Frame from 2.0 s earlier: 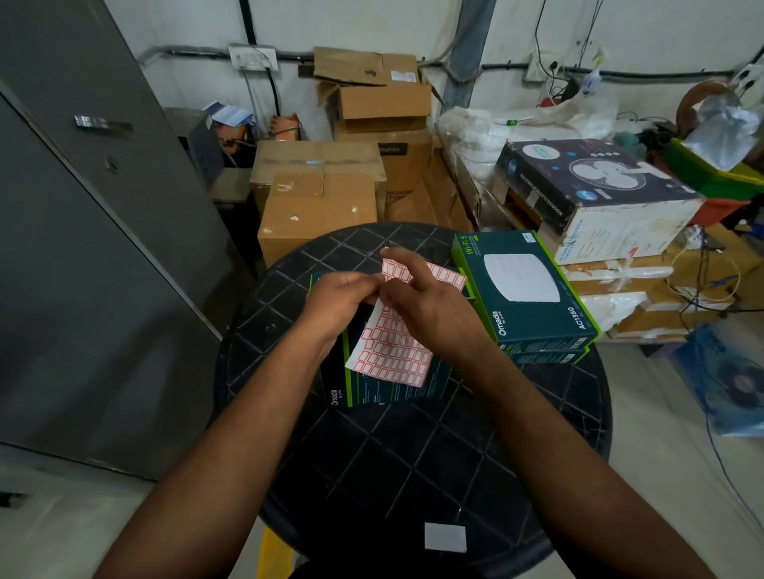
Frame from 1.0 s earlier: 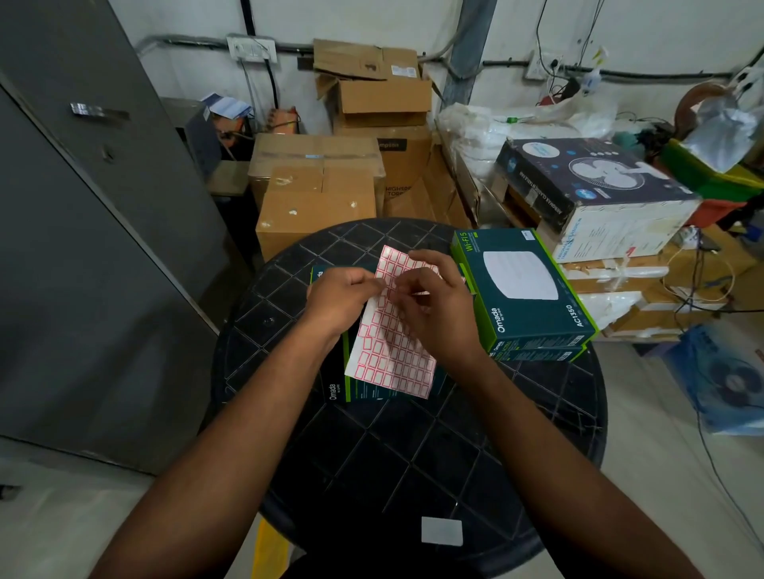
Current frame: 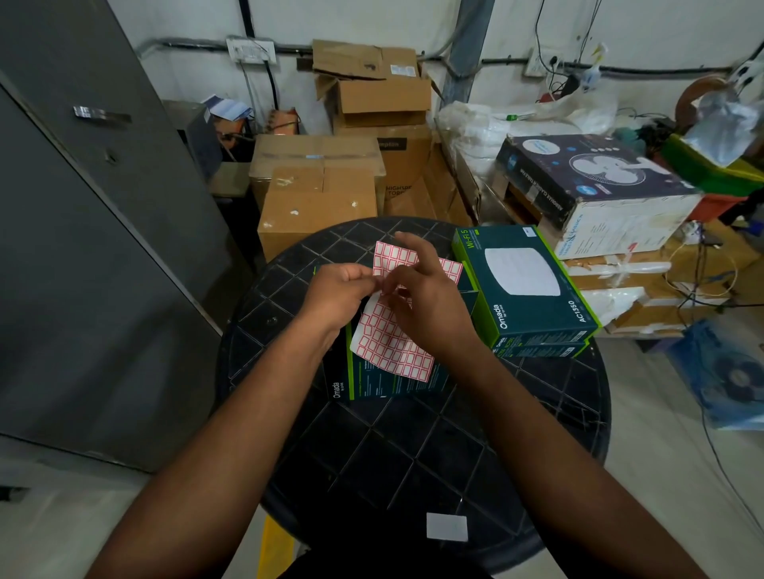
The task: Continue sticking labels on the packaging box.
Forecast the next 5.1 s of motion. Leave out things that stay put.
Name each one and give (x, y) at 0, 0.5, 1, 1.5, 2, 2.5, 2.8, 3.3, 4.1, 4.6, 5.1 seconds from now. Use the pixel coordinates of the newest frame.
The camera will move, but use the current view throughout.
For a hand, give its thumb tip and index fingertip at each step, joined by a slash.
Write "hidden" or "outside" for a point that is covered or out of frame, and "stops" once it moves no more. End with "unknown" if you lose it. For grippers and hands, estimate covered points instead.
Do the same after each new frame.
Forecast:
left hand: (377, 277)/(388, 282) (378, 274)/(387, 276) (382, 272)/(389, 276) (386, 303)/(392, 284) (384, 304)/(391, 284) (383, 299)/(389, 280) (383, 301)/(389, 281) (381, 296)/(389, 276) stops
right hand: (386, 294)/(388, 289) (389, 292)/(393, 289) (399, 292)/(398, 291) (393, 287)/(393, 287) (395, 285)/(394, 295) (398, 287)/(401, 270) (395, 295)/(392, 284) (394, 285)/(396, 281) (390, 284)/(399, 282) (390, 277)/(399, 281) (401, 274)/(397, 270)

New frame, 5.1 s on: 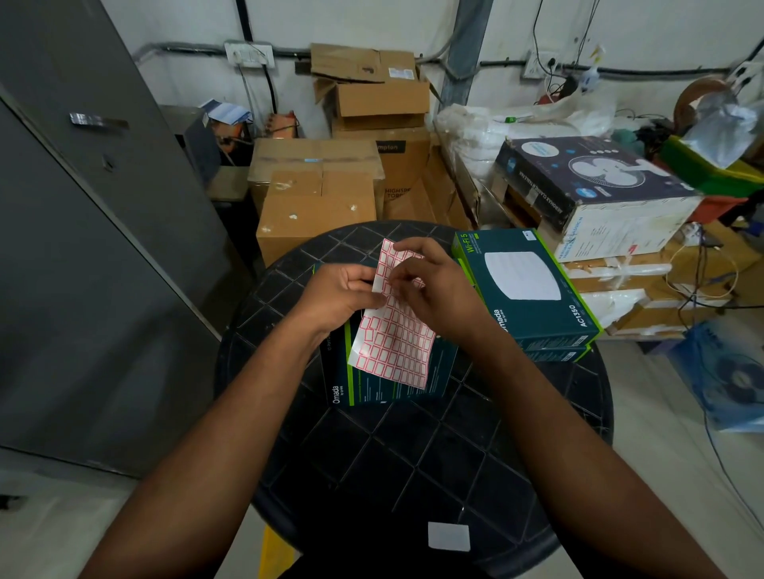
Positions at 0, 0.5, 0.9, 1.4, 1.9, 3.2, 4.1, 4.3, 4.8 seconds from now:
sheet of red-bordered white labels: (398, 318) (405, 323) (392, 325) (395, 325) (396, 326) (404, 308) (406, 300) stops
left hand: (384, 302)/(390, 282) (382, 303)/(388, 282) (383, 307)/(390, 285) (384, 305)/(390, 285) (372, 288)/(387, 276) (373, 295)/(383, 280) stops
right hand: (400, 282)/(396, 278) (385, 297)/(399, 296) (387, 286)/(396, 286) (396, 282)/(395, 281) (397, 288)/(391, 277) (375, 297)/(385, 279) (379, 288)/(386, 280) (389, 287)/(387, 285) (392, 279)/(391, 278)

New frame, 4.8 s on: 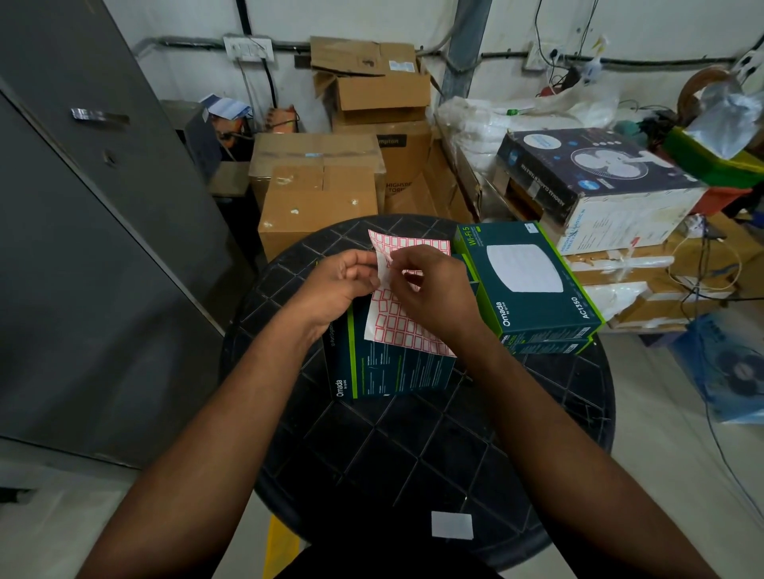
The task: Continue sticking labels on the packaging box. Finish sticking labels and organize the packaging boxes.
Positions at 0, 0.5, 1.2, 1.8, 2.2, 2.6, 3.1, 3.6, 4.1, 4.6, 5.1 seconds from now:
sheet of red-bordered white labels: (411, 293) (412, 294) (408, 299) (407, 297) (407, 311) (476, 380) (500, 424) stops
small red-bordered sticker: hidden hidden hidden hidden hidden hidden hidden (442, 292) (402, 299) stops
left hand: (371, 288)/(382, 266) (376, 280)/(388, 263) (387, 277)/(384, 271) (379, 274)/(385, 272) (378, 282)/(386, 280) (383, 280)/(392, 283) (387, 293)/(392, 284) (395, 313)/(394, 290) (392, 309)/(394, 296) (392, 305)/(395, 293) (393, 301)/(396, 290)
right hand: (395, 271)/(394, 269) (401, 272)/(400, 270) (387, 301)/(389, 297) (448, 300)/(446, 306) (442, 328)/(435, 331) (501, 394)/(495, 390) (520, 438)/(521, 439) (451, 292)/(451, 295) (417, 297)/(415, 297) (412, 299)/(416, 303) (417, 308)/(408, 296)

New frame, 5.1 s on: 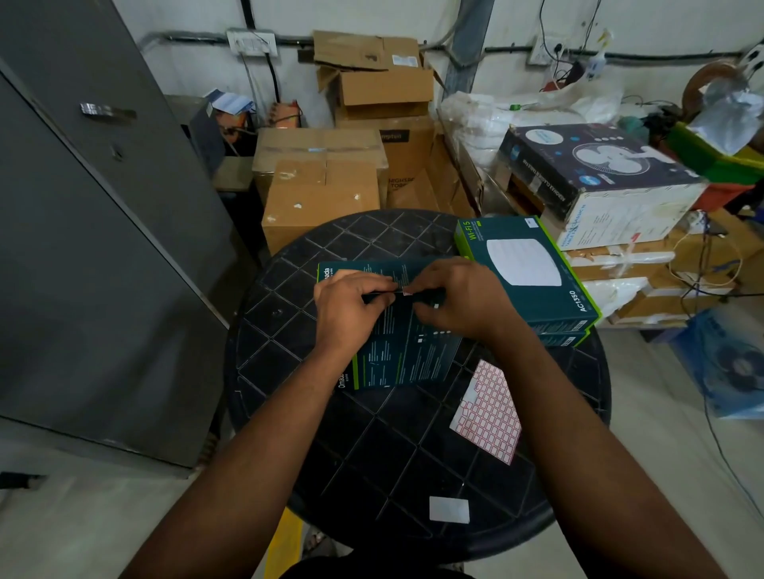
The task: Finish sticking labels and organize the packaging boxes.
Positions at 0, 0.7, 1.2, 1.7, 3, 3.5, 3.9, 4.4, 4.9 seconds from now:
green Omada network switch box: (393, 325) (393, 327) (393, 327) (392, 325) (395, 317) (393, 314) (396, 316) (396, 323) (376, 292)
small red-bordered sticker: (405, 291) (407, 299) (416, 301) (413, 275) (413, 275) (413, 275) (413, 275) (413, 275) (403, 338)
left hand: (393, 292)/(396, 281) (395, 302)/(397, 289) (400, 303)/(403, 289) (367, 316)/(367, 283) (329, 287)/(332, 282) (348, 279)/(342, 277) (381, 282)/(382, 267) (339, 269)/(334, 257) (309, 293)/(325, 303)
right hand: (416, 298)/(408, 287) (409, 303)/(411, 293) (419, 299)/(418, 290) (423, 297)/(423, 280) (463, 283)/(466, 271) (446, 280)/(449, 273) (430, 278)/(430, 274) (437, 308)/(450, 242) (424, 323)/(430, 273)

